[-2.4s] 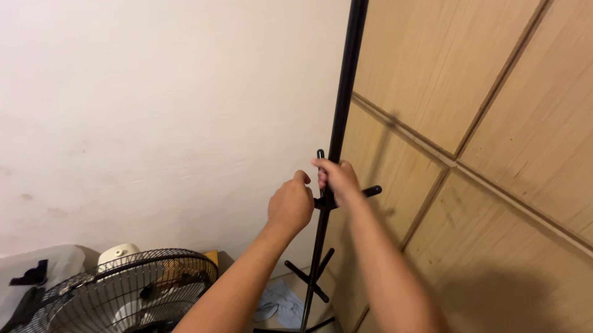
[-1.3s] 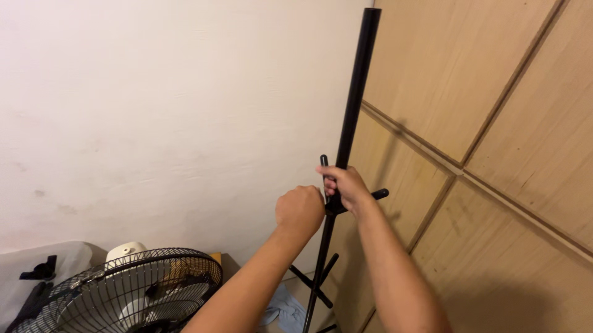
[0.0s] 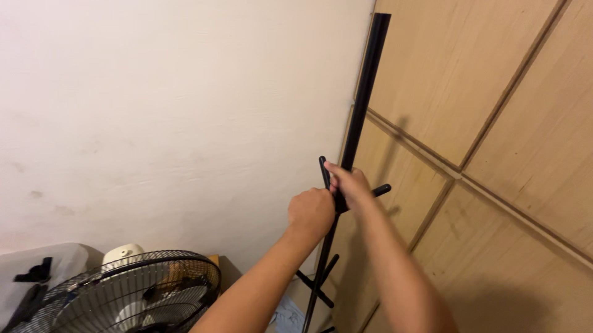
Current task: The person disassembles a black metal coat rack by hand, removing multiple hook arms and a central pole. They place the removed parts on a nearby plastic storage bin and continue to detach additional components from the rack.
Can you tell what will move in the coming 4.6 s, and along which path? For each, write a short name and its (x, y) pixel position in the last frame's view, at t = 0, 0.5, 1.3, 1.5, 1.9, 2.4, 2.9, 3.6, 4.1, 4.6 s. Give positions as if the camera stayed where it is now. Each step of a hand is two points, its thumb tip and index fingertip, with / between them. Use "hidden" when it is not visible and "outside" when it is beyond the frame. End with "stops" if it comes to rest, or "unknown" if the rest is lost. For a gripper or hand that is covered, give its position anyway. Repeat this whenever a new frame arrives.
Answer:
black metal pole section: (362, 102) (367, 104) (367, 103) (368, 103) (368, 102) (371, 97) (366, 85) (237, 162) (85, 220) (18, 256)
black three-arm hook piece: (339, 204) (342, 206) (340, 206) (341, 207) (342, 208) (342, 207) (343, 206) (352, 199) stops
black coat rack stand: (317, 286) (319, 286) (318, 286) (320, 286) (318, 286) (319, 285) (318, 290) (326, 267) stops
left hand: (325, 204)/(323, 207) (326, 201)/(322, 207) (328, 201)/(323, 208) (327, 201)/(322, 209) (329, 202)/(324, 211) (327, 203)/(322, 209) (335, 192)/(323, 207) (248, 169)/(250, 169) (84, 241)/(79, 228) outside
right hand: (327, 167)/(336, 176) (327, 170)/(338, 175) (333, 168)/(338, 176) (335, 167)/(337, 180) (334, 172)/(348, 178) (333, 166)/(338, 181) (349, 137)/(350, 153) (251, 197)/(243, 213) (102, 240)/(106, 250) (9, 254)/(20, 267)

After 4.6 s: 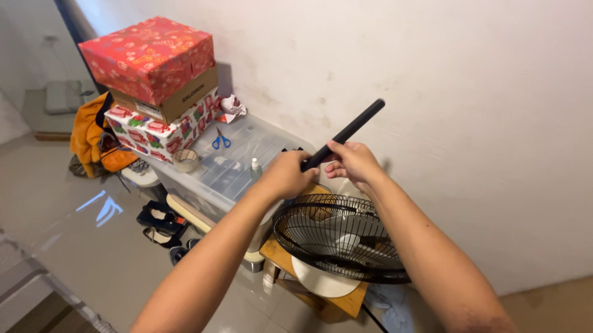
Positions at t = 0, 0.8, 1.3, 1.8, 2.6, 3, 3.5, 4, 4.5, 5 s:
black metal pole section: (332, 146) (242, 134) (244, 144) (254, 148) stops
left hand: (317, 174)/(311, 163) (239, 146)/(233, 142) (242, 154)/(239, 150) (244, 151)/(241, 150) (377, 109)/(378, 106) (514, 198)/(510, 185) outside outside outside outside
right hand: (331, 143)/(327, 154) (322, 118)/(322, 123) (322, 126)/(324, 132) (334, 119)/(335, 127) (451, 184)/(447, 184) (592, 315)/(588, 306) outside outside outside outside

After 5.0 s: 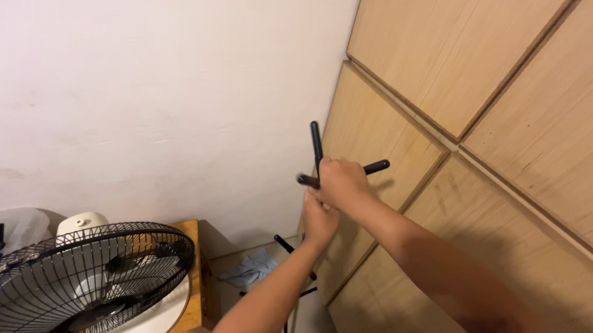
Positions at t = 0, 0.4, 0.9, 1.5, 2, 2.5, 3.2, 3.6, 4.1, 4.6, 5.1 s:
left hand: (333, 199)/(325, 188) (335, 193)/(332, 190) (328, 201)/(325, 196) (323, 204)/(321, 199) (326, 205)/(324, 200) (328, 206)/(317, 207) (321, 212)/(317, 206) (325, 211)/(319, 205) (328, 212)/(323, 200) (331, 215)/(328, 208) (325, 216)/(319, 214)
right hand: (313, 188)/(328, 175) (312, 190)/(325, 177) (317, 196)/(321, 168) (320, 191)/(322, 187) (332, 184)/(319, 182) (324, 181)/(317, 177) (318, 176)/(316, 176) (331, 170)/(317, 178) (332, 171)/(318, 178) (336, 172)/(321, 176) (336, 172)/(323, 178)

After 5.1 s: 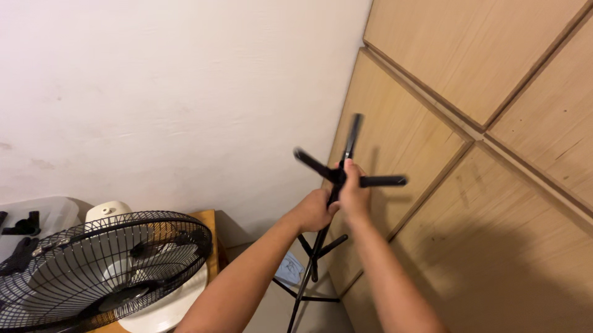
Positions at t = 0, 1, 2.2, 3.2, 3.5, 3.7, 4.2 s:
black three-arm hook piece: (341, 176) (342, 175) (381, 179) outside outside outside outside
left hand: (339, 207)/(334, 204) (340, 206)/(337, 201) (347, 208)/(340, 185) outside/(253, 332) outside outside outside
right hand: (352, 162)/(338, 168) (354, 160)/(339, 163) (397, 162)/(373, 168) outside/(282, 331) outside outside outside

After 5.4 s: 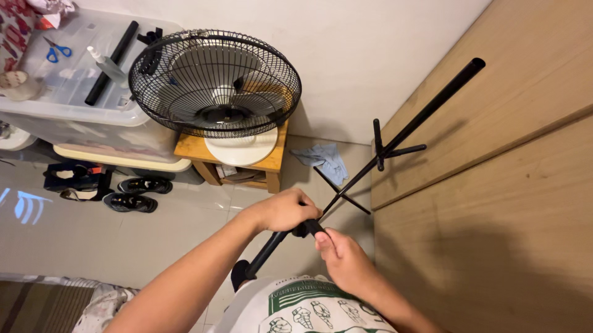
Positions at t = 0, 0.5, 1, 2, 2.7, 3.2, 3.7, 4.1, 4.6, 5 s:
black three-arm hook piece: (302, 225) (312, 216) (304, 220) (308, 216) (295, 218) (300, 212) (308, 206) (294, 211) (296, 202) (295, 206)
left hand: (319, 213)/(305, 225) (317, 244)/(318, 185) (325, 215)/(310, 225) (305, 229)/(301, 175) (311, 215)/(313, 196) (303, 187)/(312, 219) (316, 202)/(321, 190) (307, 194)/(292, 216) (311, 205)/(301, 190) (308, 208)/(291, 191)
right hand: (320, 236)/(322, 250) (344, 222)/(336, 242) (316, 234)/(320, 241) (326, 234)/(322, 252) (323, 216)/(323, 236) (313, 223)/(321, 219) (321, 217)/(327, 240) (308, 223)/(314, 241) (320, 212)/(319, 230) (316, 211)/(322, 228)

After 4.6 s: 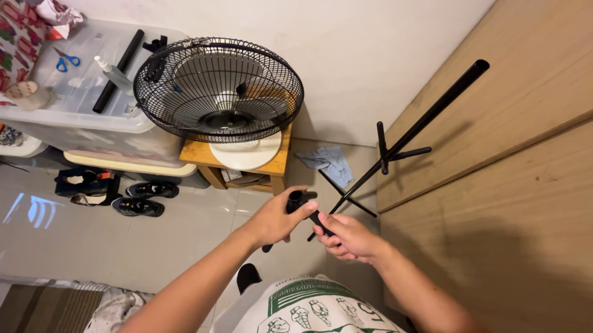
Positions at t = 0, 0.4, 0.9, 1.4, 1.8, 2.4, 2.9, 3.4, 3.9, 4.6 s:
black three-arm hook piece: (299, 203) (298, 208) (300, 208) (302, 209) (304, 213) (308, 208) (302, 213) (301, 214) (300, 216) (298, 209)
left hand: (314, 206)/(304, 192) (311, 210)/(294, 193) (295, 217)/(313, 198) (320, 195)/(310, 206) (321, 203)/(302, 215) (320, 209)/(315, 167) (320, 203)/(303, 211) (321, 195)/(311, 198) (321, 209)/(304, 222) (311, 215)/(307, 180)
right hand: (323, 214)/(322, 232) (319, 213)/(325, 230) (329, 210)/(329, 234) (315, 226)/(323, 227) (318, 230)/(322, 240) (323, 230)/(319, 245) (316, 225)/(323, 229) (319, 221)/(322, 227) (315, 228)/(321, 237) (317, 222)/(318, 243)

